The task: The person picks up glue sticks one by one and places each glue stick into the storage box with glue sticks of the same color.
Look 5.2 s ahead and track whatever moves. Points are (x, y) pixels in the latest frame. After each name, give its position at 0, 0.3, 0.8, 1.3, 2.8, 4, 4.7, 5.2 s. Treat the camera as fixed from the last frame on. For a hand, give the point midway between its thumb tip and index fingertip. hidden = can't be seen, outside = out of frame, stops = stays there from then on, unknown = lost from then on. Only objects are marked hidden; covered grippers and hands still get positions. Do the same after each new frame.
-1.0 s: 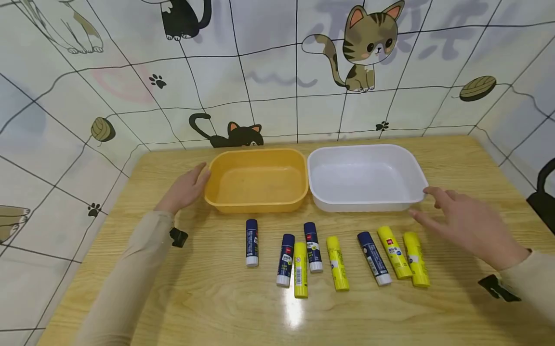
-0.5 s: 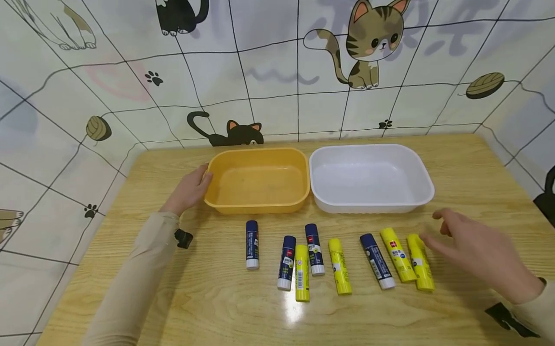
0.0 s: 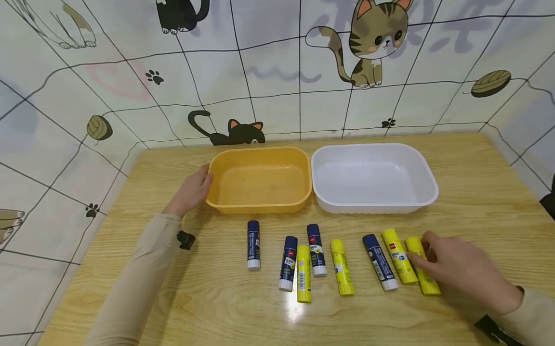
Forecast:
yellow glue stick: (422, 265) (421, 263) (421, 230) (415, 194) hidden (391, 180) stops
right hand: (421, 256) (418, 254) (416, 219) (411, 185) unknown

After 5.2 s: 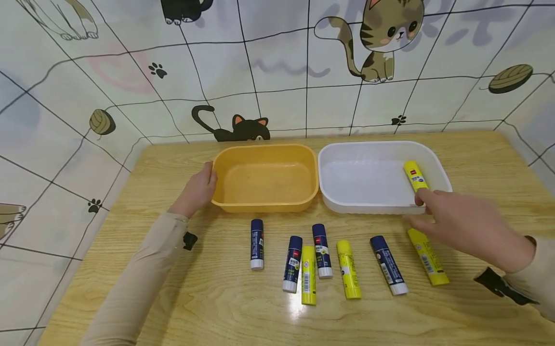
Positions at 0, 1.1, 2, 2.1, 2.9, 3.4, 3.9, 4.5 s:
yellow glue stick: (428, 257) (428, 256) (414, 251) (411, 250) (390, 232) (391, 215) (395, 196) (395, 180)
right hand: (417, 216) (422, 247) (404, 239) (401, 238) (379, 225) (381, 208) (386, 189) (388, 174)

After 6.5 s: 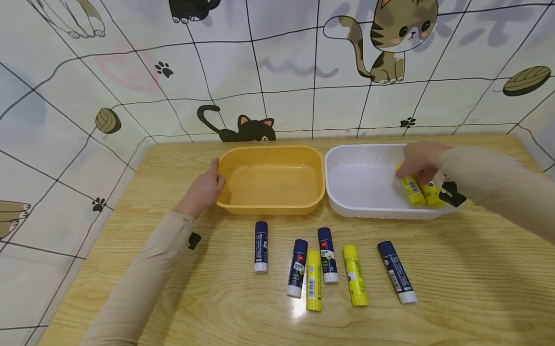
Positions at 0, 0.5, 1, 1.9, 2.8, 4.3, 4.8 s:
right hand: (406, 173) (413, 175) (408, 181) (405, 223) (399, 259) (386, 260) (383, 257)

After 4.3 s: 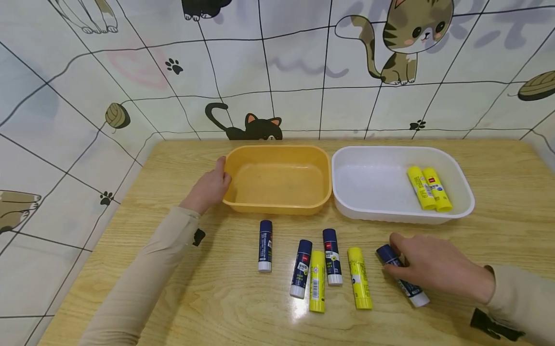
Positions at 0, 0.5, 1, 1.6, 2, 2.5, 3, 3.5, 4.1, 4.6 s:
dark blue glue stick: (402, 275) (400, 271) (391, 268) (372, 262) (359, 254) (340, 242) (323, 227) (314, 217) (297, 199) (294, 178)
right hand: (393, 264) (390, 261) (382, 259) (362, 253) (350, 244) (331, 231) (320, 219) (312, 209) (295, 190) (295, 172)

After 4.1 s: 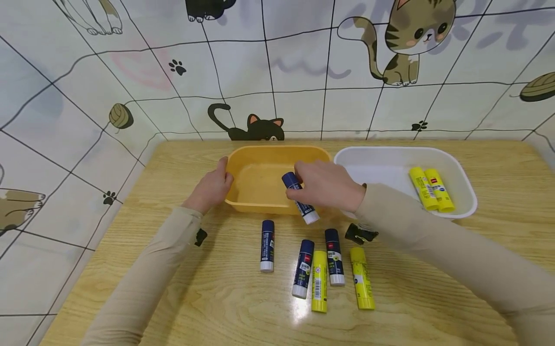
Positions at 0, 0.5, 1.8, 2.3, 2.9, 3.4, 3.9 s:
dark blue glue stick: (300, 198) (298, 177) (304, 180) (322, 177) stops
right hand: (298, 190) (297, 172) (303, 175) (300, 168) (303, 184) (306, 191) (316, 201)

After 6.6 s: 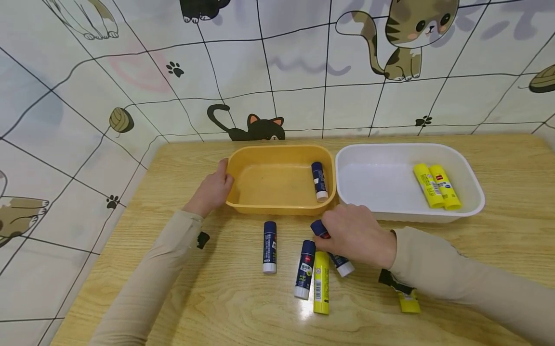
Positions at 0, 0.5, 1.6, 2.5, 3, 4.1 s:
dark blue glue stick: (332, 248) (328, 239) (316, 201) (306, 181) (306, 170) (303, 180)
right hand: (327, 243) (324, 232) (317, 195) (307, 175) (305, 162) (304, 171)

